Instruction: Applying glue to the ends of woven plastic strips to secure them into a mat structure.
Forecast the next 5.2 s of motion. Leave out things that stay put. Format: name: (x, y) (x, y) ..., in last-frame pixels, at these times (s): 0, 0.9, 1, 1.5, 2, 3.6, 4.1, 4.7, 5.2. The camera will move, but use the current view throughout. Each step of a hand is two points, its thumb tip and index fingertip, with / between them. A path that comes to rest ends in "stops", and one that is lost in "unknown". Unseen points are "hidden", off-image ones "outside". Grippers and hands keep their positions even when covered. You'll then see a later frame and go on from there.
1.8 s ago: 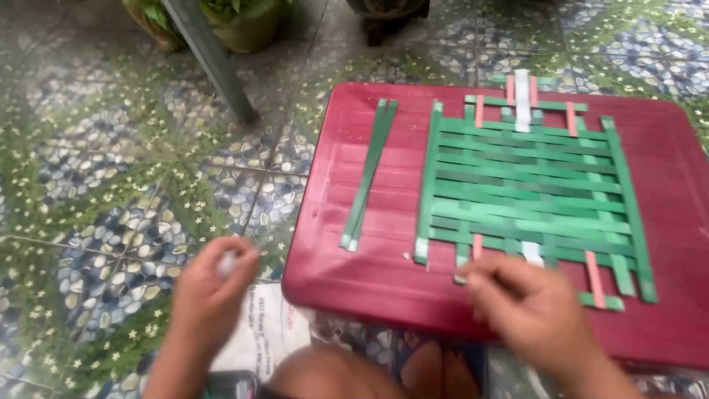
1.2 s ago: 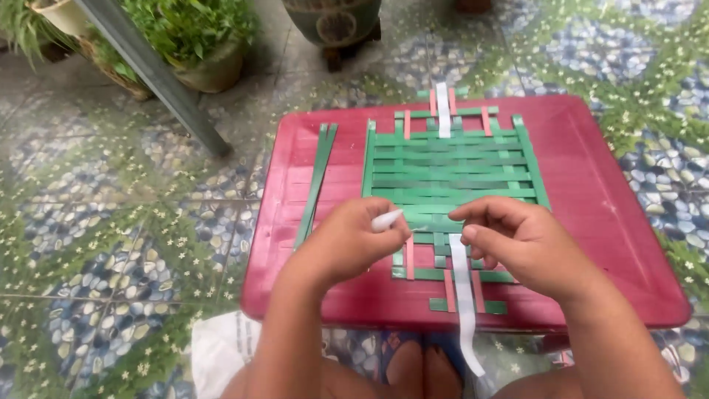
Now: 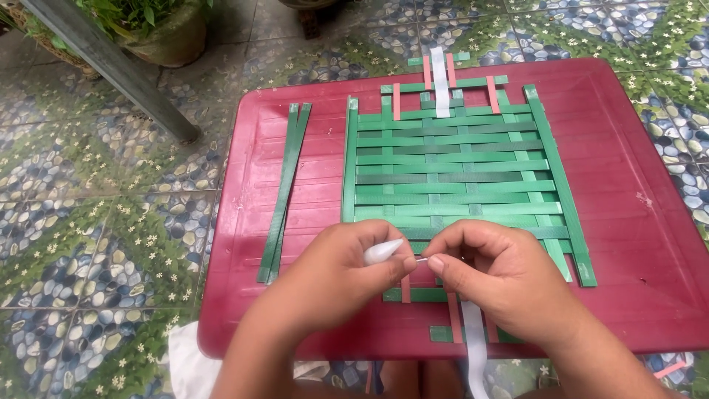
small white glue bottle: (372, 256) (367, 244) (364, 241) (359, 233) (371, 242) (324, 221) (320, 216) (339, 240) (369, 245)
pointed white glue cap: (390, 247) (376, 228) (373, 224) (366, 216) (380, 226) (332, 201) (329, 195) (355, 227) (386, 236)
short green plastic strip piece: (422, 259) (424, 246) (423, 245) (412, 225) (423, 240) (380, 217) (378, 213) (388, 250) (413, 252)
left hand: (416, 258)/(403, 274) (419, 245)/(415, 256) (417, 241)/(413, 253) (412, 231)/(408, 240) (421, 239)/(424, 254) (373, 219)/(371, 223) (364, 218)/(366, 224) (378, 247)/(364, 264) (404, 250)/(389, 264)
right hand: (433, 262)/(429, 264) (436, 253)/(424, 245) (436, 254)/(423, 242) (435, 259)/(414, 228) (426, 251)/(430, 243) unknown

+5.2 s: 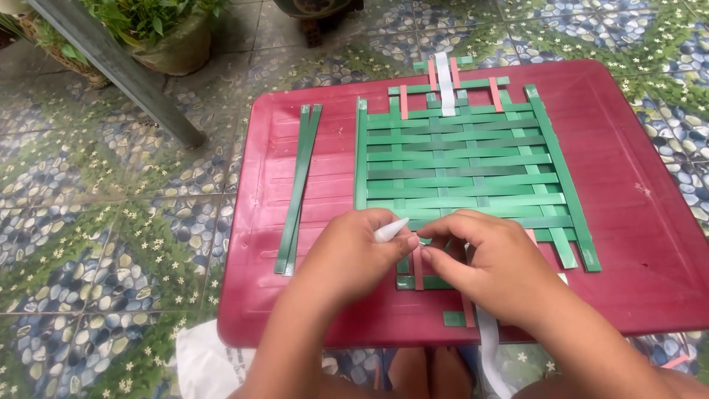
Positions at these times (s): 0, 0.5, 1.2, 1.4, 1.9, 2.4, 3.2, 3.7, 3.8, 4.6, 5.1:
small white glue bottle: (382, 235) (385, 241) (397, 249) stops
pointed white glue cap: (398, 226) (401, 235) (413, 247) stops
left hand: (415, 239)/(401, 252) (425, 254)/(410, 239) (420, 293)/(413, 235) (420, 294)/(413, 235) (420, 292)/(412, 236) stops
right hand: (427, 254)/(419, 248) (442, 240)/(437, 247) (441, 234)/(442, 238) (439, 237)/(440, 239) (431, 242)/(431, 240) (433, 243)/(431, 237) (436, 251)/(435, 248) (431, 252)/(435, 252) (431, 252)/(435, 251) (436, 247)/(439, 253) (429, 248)/(434, 250)

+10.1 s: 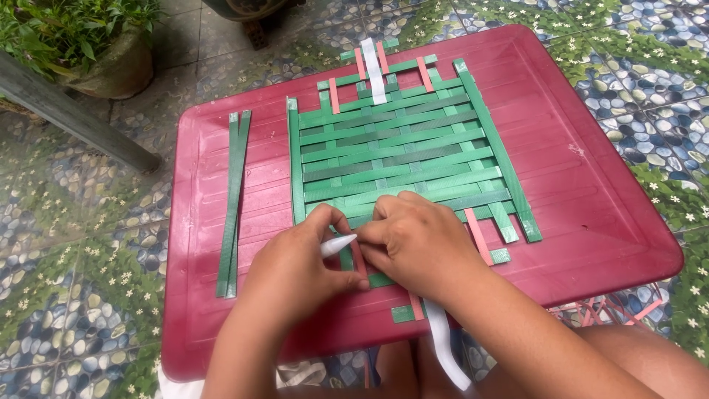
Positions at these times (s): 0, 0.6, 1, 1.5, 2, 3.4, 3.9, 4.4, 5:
right hand: (359, 245)/(375, 252) (371, 235)/(377, 242) (373, 227)/(369, 228) (374, 236)/(386, 240) (384, 237)/(373, 238) (383, 244)/(356, 246) (378, 248)/(364, 247) (372, 245)/(378, 246) (368, 251)/(373, 247)

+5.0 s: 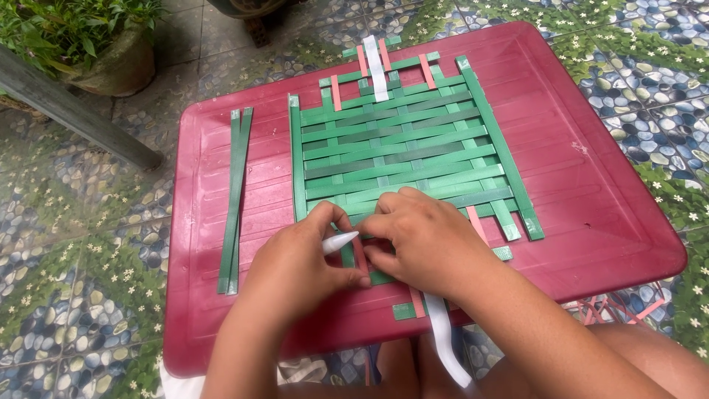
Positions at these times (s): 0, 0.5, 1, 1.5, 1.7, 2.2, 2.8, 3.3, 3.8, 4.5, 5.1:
right hand: (369, 248)/(374, 245) (368, 244)/(377, 240) (374, 243)/(371, 233) (367, 247)/(366, 241) (366, 247)/(367, 239) (369, 247)/(365, 236) (368, 246)/(368, 241) (370, 247)/(364, 239) (369, 244)/(371, 239) (367, 245)/(372, 239) (385, 217)/(371, 205)

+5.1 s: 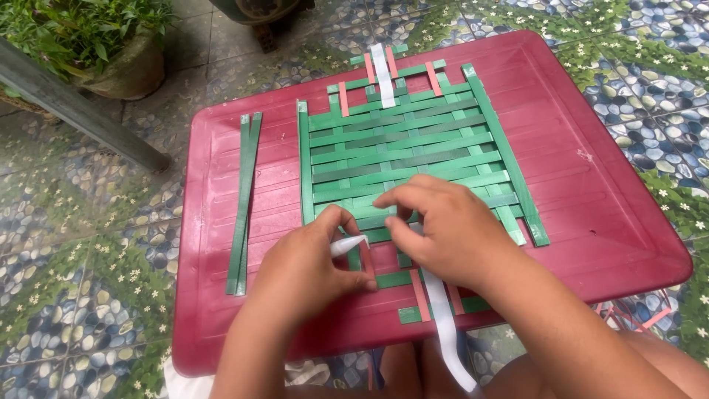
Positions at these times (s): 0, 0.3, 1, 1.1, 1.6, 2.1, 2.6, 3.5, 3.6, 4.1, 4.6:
small white glue bottle: (337, 248) (339, 250) (402, 189) (420, 174) (403, 188) (409, 188) (391, 251) (378, 249) (379, 249) (372, 237) (374, 229)
pointed white glue cap: (353, 241) (356, 243) (447, 162) (474, 149) (446, 161) (447, 154) (384, 200) (354, 223) (356, 221) (347, 207) (327, 205)
left hand: (375, 288)/(349, 243) (355, 268)/(347, 246) (374, 290)/(351, 247) (373, 290)/(350, 247) (373, 290)/(354, 245) (370, 280)/(356, 236) (355, 212)/(366, 192) (350, 212)/(358, 200) (350, 212)/(380, 197) (352, 205)/(373, 224) (302, 187)/(345, 187)
right hand: (391, 221)/(378, 209) (351, 260)/(346, 249) (415, 184)/(414, 177) (443, 166)/(442, 160) (428, 176)/(424, 171) (430, 168)/(421, 166) (390, 219)/(365, 221) (369, 250)/(368, 268) (369, 251)/(367, 270) (369, 247)/(345, 231) (365, 240)/(360, 254)

